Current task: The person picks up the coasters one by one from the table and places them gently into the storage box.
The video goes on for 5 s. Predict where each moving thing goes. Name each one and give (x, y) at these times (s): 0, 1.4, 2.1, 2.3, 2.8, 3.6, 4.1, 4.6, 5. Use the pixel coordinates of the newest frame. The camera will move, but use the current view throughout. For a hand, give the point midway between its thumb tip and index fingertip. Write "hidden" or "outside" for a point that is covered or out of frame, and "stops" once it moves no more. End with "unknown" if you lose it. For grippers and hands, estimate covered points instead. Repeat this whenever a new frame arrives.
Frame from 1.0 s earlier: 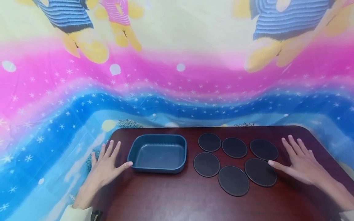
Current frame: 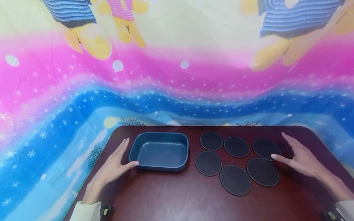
dark round coaster: (267, 149) (267, 149) (267, 149) (267, 149) (266, 149) (270, 148) (271, 148) (267, 145) (264, 142)
left hand: (134, 150) (138, 152) stops
right hand: (281, 143) (280, 143) (275, 143) (273, 144) (270, 146) (277, 144) (279, 143) unknown

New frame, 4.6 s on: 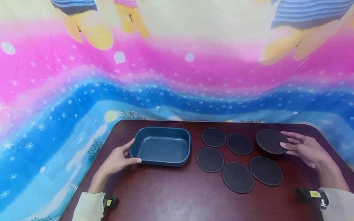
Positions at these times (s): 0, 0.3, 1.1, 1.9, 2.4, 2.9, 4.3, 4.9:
dark round coaster: (272, 143) (269, 140) (256, 139) (238, 139) (229, 139) (217, 139) (197, 139) (190, 141)

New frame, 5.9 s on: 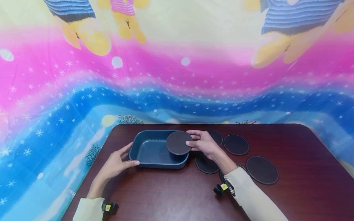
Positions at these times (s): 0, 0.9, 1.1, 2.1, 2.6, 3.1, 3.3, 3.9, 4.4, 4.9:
dark round coaster: (179, 142) (172, 144) (171, 145) (170, 148) (169, 154) stops
right hand: (187, 138) (180, 138) (178, 138) (175, 141) (177, 137) (209, 140) (226, 141) (261, 145) (272, 155) (269, 162)

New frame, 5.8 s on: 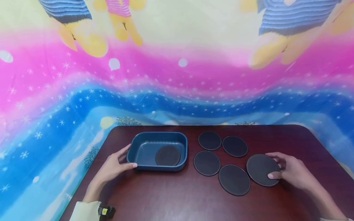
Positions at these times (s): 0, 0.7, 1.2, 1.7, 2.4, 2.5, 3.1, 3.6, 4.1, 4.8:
dark round coaster: (263, 170) (263, 166) (259, 156) (254, 149) (241, 143) (239, 143) (232, 142) (227, 141) (222, 140) (214, 140)
right hand: (269, 165) (272, 159) (270, 150) (266, 146) (252, 139) (250, 139) (243, 138) (238, 136) (233, 135) (225, 134)

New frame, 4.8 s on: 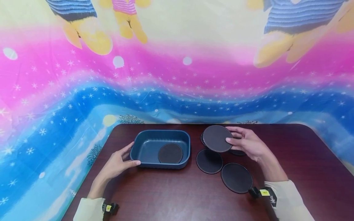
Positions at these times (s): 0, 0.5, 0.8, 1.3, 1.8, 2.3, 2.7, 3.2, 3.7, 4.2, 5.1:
dark round coaster: (217, 139) (210, 139) (207, 139) (200, 137) (188, 136) (182, 136) (180, 137) (177, 141) (175, 143) (174, 145) (171, 148)
right hand: (228, 133) (220, 133) (217, 133) (210, 132) (199, 131) (192, 131) (190, 132) (186, 136) (184, 138) (182, 139) (176, 141)

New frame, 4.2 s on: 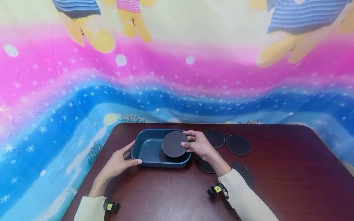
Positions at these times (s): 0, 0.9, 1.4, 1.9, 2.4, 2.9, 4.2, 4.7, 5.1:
dark round coaster: (175, 144) (172, 148) (174, 152) stops
right hand: (183, 139) (177, 141) (180, 138) (199, 143) (220, 150) (237, 161) (241, 173) (243, 168) (246, 163)

